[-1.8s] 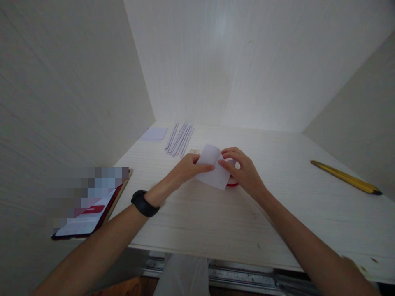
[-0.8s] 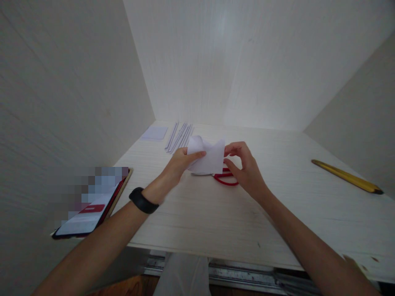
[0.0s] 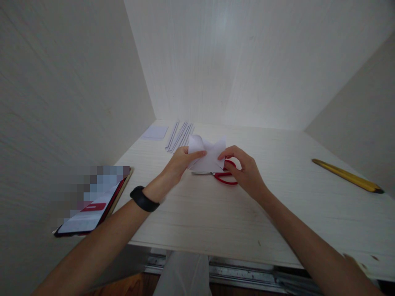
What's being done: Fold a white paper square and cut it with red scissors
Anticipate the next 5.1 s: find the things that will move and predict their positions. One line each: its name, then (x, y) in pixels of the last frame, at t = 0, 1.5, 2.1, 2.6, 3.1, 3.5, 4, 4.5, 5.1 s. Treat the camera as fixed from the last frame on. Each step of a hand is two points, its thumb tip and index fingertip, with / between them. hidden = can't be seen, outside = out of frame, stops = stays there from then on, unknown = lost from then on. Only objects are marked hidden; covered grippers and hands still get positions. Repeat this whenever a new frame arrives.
left hand: (209, 152)/(208, 152) (212, 153)/(209, 154) (215, 157)/(212, 157) (216, 159)/(210, 161) (211, 153)/(207, 151) (211, 155)/(207, 154) (210, 157)/(207, 156) (212, 154)/(209, 152) (211, 153)/(209, 151)
right hand: (226, 162)/(220, 161) (220, 160)/(220, 162) (221, 160)/(223, 160) (222, 161)/(225, 163) (221, 159)/(231, 136) (224, 157)/(223, 139) (222, 160)/(218, 150) (230, 163)/(211, 150) (230, 165)/(209, 150)

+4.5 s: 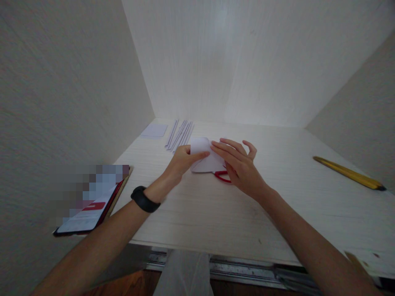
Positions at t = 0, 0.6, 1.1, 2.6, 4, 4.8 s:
right hand: (230, 162)/(210, 149) (230, 163)/(208, 148) (223, 159)/(221, 152) (220, 158)/(216, 154) (222, 158)/(212, 152) (225, 161)/(208, 149)

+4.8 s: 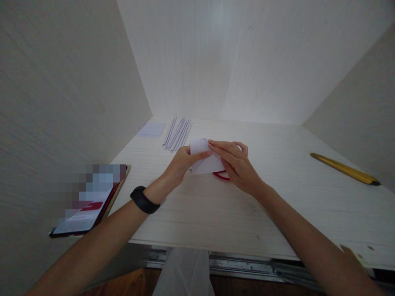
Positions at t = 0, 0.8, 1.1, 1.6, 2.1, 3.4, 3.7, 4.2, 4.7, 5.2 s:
left hand: (213, 152)/(211, 149) (210, 150)/(207, 149) (211, 151)/(209, 151) (213, 153)/(212, 153) (215, 153)/(212, 154) (217, 156)/(214, 155) (216, 156)/(213, 156) (215, 155)/(212, 151) (202, 137)/(209, 149) (205, 140)/(211, 152)
right hand: (223, 158)/(206, 147) (218, 157)/(215, 149) (218, 161)/(214, 153) (219, 151)/(216, 152) (213, 155)/(215, 151) (214, 157)/(216, 150) (214, 158)/(214, 151) (218, 153)/(215, 148) (216, 157)/(214, 152) (215, 160)/(213, 157)

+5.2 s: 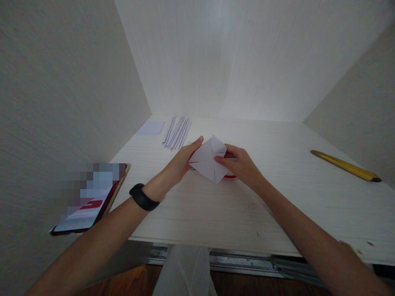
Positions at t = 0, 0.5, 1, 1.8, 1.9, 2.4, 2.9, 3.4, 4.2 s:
left hand: (204, 138)/(211, 150) (214, 152)/(213, 155) (214, 156)/(211, 160) (217, 156)/(214, 161) (217, 157)/(213, 161) (214, 156)/(212, 157) (215, 157)/(212, 158) (216, 158)/(212, 159) (214, 154)/(212, 154)
right hand: (215, 158)/(213, 155) (217, 155)/(217, 152) (217, 158)/(215, 152) (215, 159)/(216, 148) (215, 159)/(217, 147) (244, 131)/(219, 151) (219, 152)/(216, 153) (216, 155)/(217, 155) (227, 143)/(217, 149)

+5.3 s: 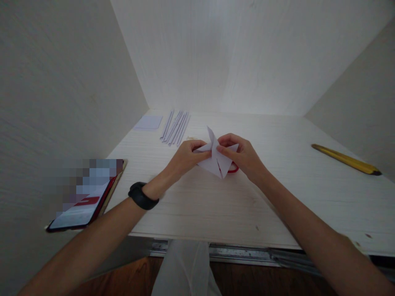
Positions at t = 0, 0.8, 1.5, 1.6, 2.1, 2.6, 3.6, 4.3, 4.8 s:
white paper square with slits: (217, 153) (218, 152) (215, 152) (215, 152) (215, 152) (210, 147) (209, 145) (207, 144) (205, 143)
left hand: (215, 152)/(212, 153) (217, 153)/(215, 154) (215, 150)/(211, 154) (215, 151)/(213, 154) (214, 152)/(213, 151) (209, 143)/(208, 144) (208, 142)/(207, 143) (206, 141)/(205, 142) (205, 140)/(205, 142)
right hand: (216, 147)/(217, 145) (218, 146)/(219, 143) (214, 151)/(216, 141) (215, 150)/(216, 141) (218, 144)/(217, 141) (225, 138)/(218, 139) (226, 138)/(220, 133) (216, 152)/(219, 140) (219, 148)/(217, 140)

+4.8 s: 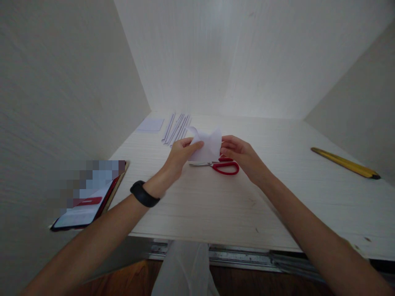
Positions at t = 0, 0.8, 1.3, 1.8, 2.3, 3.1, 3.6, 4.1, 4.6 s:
white paper square with slits: (206, 146) (211, 152) (212, 152) (213, 150) (213, 150) (215, 151) (213, 150) (206, 143) (207, 144)
left hand: (205, 142)/(205, 145) (212, 148)/(211, 149) (213, 151)/(211, 153) (214, 149)/(212, 149) (214, 149)/(214, 149) (218, 152)/(216, 150) (215, 150)/(214, 148) (205, 141)/(201, 146) (207, 142)/(202, 148)
right hand: (218, 151)/(217, 143) (213, 154)/(214, 145) (209, 160)/(214, 146) (213, 151)/(214, 148) (215, 150)/(213, 148) (216, 148)/(216, 149) (216, 148)/(215, 152) (213, 155)/(217, 144) (212, 159)/(221, 135)

